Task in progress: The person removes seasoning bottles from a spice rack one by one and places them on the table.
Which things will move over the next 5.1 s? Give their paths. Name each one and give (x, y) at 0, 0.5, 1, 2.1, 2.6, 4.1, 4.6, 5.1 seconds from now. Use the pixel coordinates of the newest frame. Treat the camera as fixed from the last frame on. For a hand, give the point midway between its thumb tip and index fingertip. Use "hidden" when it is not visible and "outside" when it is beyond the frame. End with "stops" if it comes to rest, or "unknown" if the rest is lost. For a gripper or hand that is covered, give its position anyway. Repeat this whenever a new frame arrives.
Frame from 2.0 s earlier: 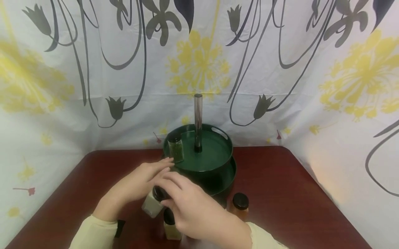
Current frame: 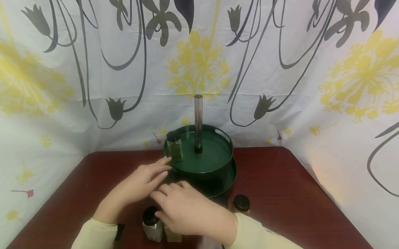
spice jar with green herbs: (175, 148) (175, 148) (175, 148) (174, 141) (173, 141) (128, 215) (128, 240) (126, 242)
left hand: (174, 170) (174, 170) (174, 167) (174, 169) (175, 173) (143, 172) (144, 173) (147, 176)
right hand: (156, 206) (170, 168) (172, 158) (173, 142) (175, 146) (129, 204) (131, 234) (127, 242)

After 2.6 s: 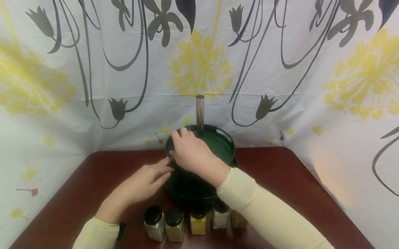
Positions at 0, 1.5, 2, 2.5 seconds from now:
spice jar with green herbs: (174, 142) (129, 213) (129, 238) (128, 240)
left hand: (176, 173) (144, 172) (146, 173) (149, 176)
right hand: (176, 146) (131, 203) (133, 233) (129, 241)

